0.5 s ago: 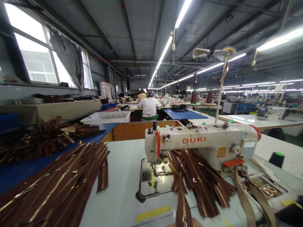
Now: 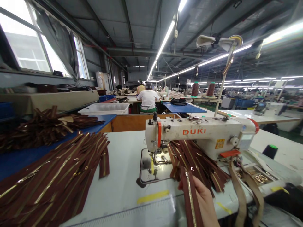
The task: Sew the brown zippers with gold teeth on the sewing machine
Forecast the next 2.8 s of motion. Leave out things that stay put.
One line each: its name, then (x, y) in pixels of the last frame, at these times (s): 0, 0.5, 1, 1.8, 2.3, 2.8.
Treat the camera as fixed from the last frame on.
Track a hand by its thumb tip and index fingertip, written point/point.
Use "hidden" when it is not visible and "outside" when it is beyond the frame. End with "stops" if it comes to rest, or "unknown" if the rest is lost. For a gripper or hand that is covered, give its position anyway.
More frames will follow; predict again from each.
brown zipper with gold teeth: (190, 197) (150, 212) (149, 183) (150, 176) stops
right hand: (185, 181)/(182, 186) (148, 203)/(145, 220) (150, 183)/(153, 189) (156, 180)/(154, 180) (155, 181)/(152, 179) (154, 181)/(152, 182)

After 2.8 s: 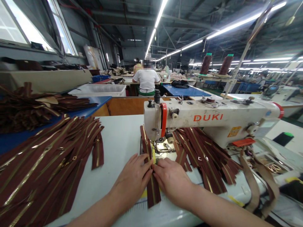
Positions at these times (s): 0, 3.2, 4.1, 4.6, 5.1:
brown zipper with gold teeth: (151, 168) (155, 158) (156, 160) (155, 158) (157, 162)
left hand: (148, 169)/(155, 161) (156, 165)/(158, 156) (156, 165)/(158, 157) (156, 167)/(158, 156) (160, 195)/(167, 185)

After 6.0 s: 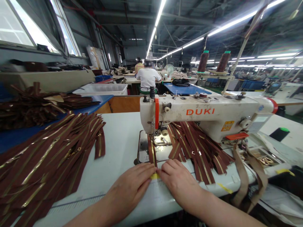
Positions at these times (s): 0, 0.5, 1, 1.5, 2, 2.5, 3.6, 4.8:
brown zipper with gold teeth: (152, 153) (152, 153) (152, 150) (152, 151) (151, 146) (151, 143) (150, 139) (140, 148)
left hand: (149, 180)/(159, 171) (153, 179)/(161, 172) (152, 179)/(161, 171) (153, 179)/(161, 171) (152, 169)/(156, 166) (154, 160)/(157, 156) (151, 151)/(154, 146) (139, 158)/(148, 156)
right hand: (162, 179)/(158, 176) (164, 178)/(159, 177) (157, 157)/(156, 157) (157, 161)/(159, 162) (156, 155)/(158, 156) (156, 151)/(157, 152) (157, 150)/(157, 151) (157, 193)/(157, 201)

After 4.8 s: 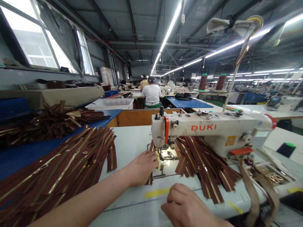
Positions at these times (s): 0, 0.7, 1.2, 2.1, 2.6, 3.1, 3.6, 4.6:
brown zipper with gold teeth: (151, 161) (118, 209) (114, 197) (114, 197) (111, 199) (109, 200) (108, 201) (111, 196)
brown zipper with gold teeth: (112, 156) (112, 156) (112, 156) (113, 152) (96, 109) (81, 96) (70, 159) hidden
left hand: (150, 171)/(158, 169) (168, 202)/(171, 199) (92, 205)/(118, 190) (111, 162)/(115, 165) (83, 97)/(86, 101) (62, 81)/(64, 82) (38, 168)/(49, 169) (154, 176)/(161, 176)
right hand: (169, 207)/(169, 215) (173, 191)/(171, 194) (159, 174)/(161, 174) (160, 169)/(158, 172) (160, 170)/(158, 173) (160, 171)/(158, 174) (160, 170)/(157, 174) (162, 164)/(159, 167)

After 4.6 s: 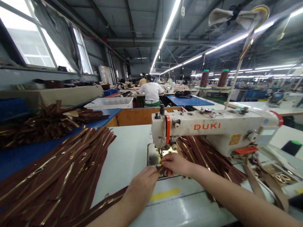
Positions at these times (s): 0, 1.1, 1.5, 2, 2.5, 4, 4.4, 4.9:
brown zipper with gold teeth: (109, 202) (113, 199) (113, 200) (113, 200) (144, 213) (165, 204) (165, 203) (164, 201)
left hand: (154, 178)/(162, 178) (157, 173)/(163, 173) (156, 177)/(164, 174) (155, 179)/(165, 175) (160, 177)/(165, 181) (161, 171)/(167, 166) (162, 171)/(166, 165) (163, 168)/(167, 165)
right hand: (163, 165)/(160, 168) (168, 167)/(167, 171) (168, 167)/(166, 171) (167, 167)/(166, 170) (165, 165)/(165, 168) (167, 173)/(166, 175) (166, 174)/(167, 176) (166, 172)/(167, 173)

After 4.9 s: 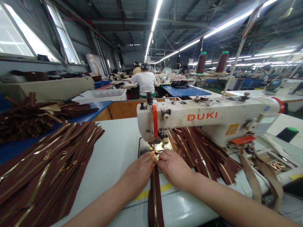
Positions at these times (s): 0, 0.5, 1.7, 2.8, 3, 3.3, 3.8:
brown zipper with gold teeth: (155, 198) (155, 196) (156, 191) (159, 199) (160, 201) stops
left hand: (154, 163)/(159, 160) (154, 162)/(159, 159) (153, 162)/(157, 159) (160, 211)/(170, 198) (159, 212)/(169, 199) (156, 209)/(167, 196) (159, 206)/(169, 202)
right hand: (157, 167)/(158, 168) (158, 166)/(158, 167) (158, 163)/(158, 165) (167, 188)/(162, 195) (169, 184)/(165, 188) (166, 188)/(162, 190) (165, 189)/(162, 195)

